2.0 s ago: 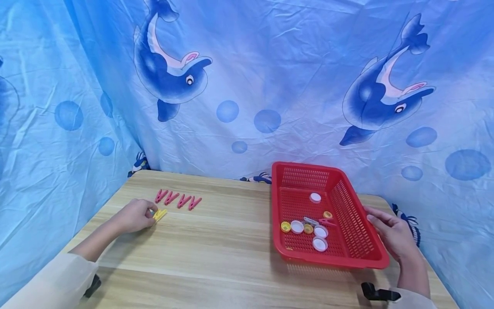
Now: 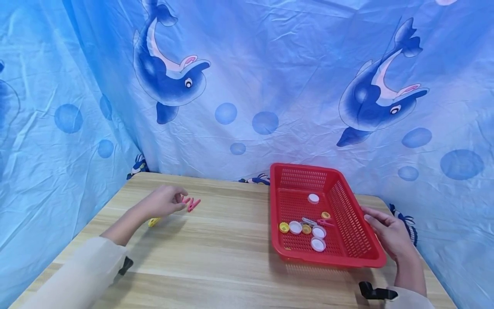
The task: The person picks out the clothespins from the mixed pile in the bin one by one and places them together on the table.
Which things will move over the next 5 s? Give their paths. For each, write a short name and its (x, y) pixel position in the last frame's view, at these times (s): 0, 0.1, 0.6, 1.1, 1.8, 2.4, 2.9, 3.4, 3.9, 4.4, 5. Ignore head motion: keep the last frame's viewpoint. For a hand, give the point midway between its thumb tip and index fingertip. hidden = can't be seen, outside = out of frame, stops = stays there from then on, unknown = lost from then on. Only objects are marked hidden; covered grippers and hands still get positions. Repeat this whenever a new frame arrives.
left hand: (180, 202) (189, 200) (229, 194) (275, 201) (305, 223) (311, 228) (306, 231) (303, 230) (304, 224) (301, 226) (305, 226)

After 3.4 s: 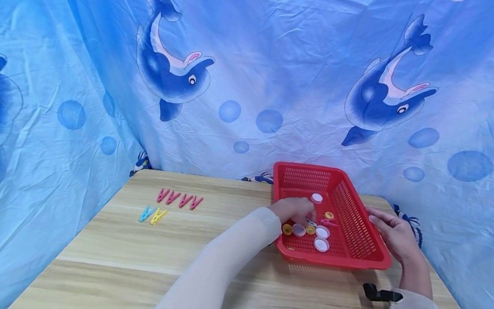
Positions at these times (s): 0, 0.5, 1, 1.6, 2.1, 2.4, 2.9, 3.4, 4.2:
gray clothespin: (312, 223) (307, 221) (307, 220) (307, 219) (308, 218) (308, 218) (308, 221) (312, 217) (314, 190)
left hand: (307, 230) (307, 224) (305, 226) (309, 226) (308, 221) (308, 220) (305, 226) (309, 224) (312, 194)

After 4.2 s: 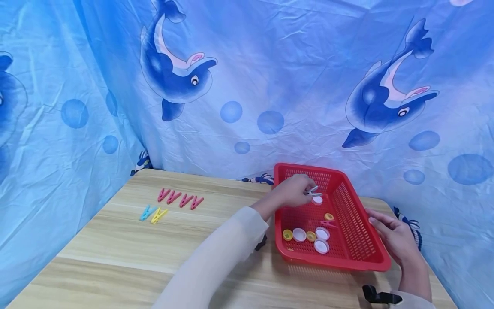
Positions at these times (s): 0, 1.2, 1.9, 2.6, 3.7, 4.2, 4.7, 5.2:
gray clothespin: (314, 191) (255, 184) (209, 191) (186, 205) (176, 214) (176, 213) hidden hidden
left hand: (312, 196) (251, 187) (205, 193) (181, 207) (169, 221) (170, 218) (190, 201) (247, 192)

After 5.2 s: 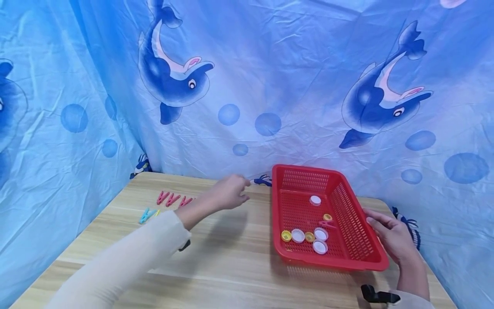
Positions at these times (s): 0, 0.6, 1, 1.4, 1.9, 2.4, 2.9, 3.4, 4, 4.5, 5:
red clothespin: (326, 224) (326, 224) (326, 224) (326, 224) (326, 224) (326, 224) (325, 224) (318, 224) (316, 225) (316, 224) (322, 210)
left hand: (246, 194) (292, 209) (310, 221) (318, 226) (322, 235) (322, 236) (318, 236) (309, 230) (308, 233) (314, 229) (319, 216)

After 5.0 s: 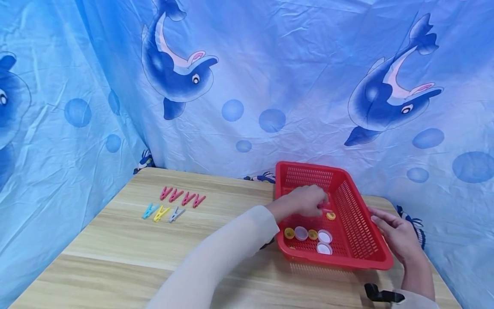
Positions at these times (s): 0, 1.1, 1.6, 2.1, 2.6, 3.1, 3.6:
red clothespin: (326, 208) (252, 185) (214, 192) (197, 210) (192, 215) stops
left hand: (323, 214) (245, 190) (208, 196) (192, 215) (187, 221) stops

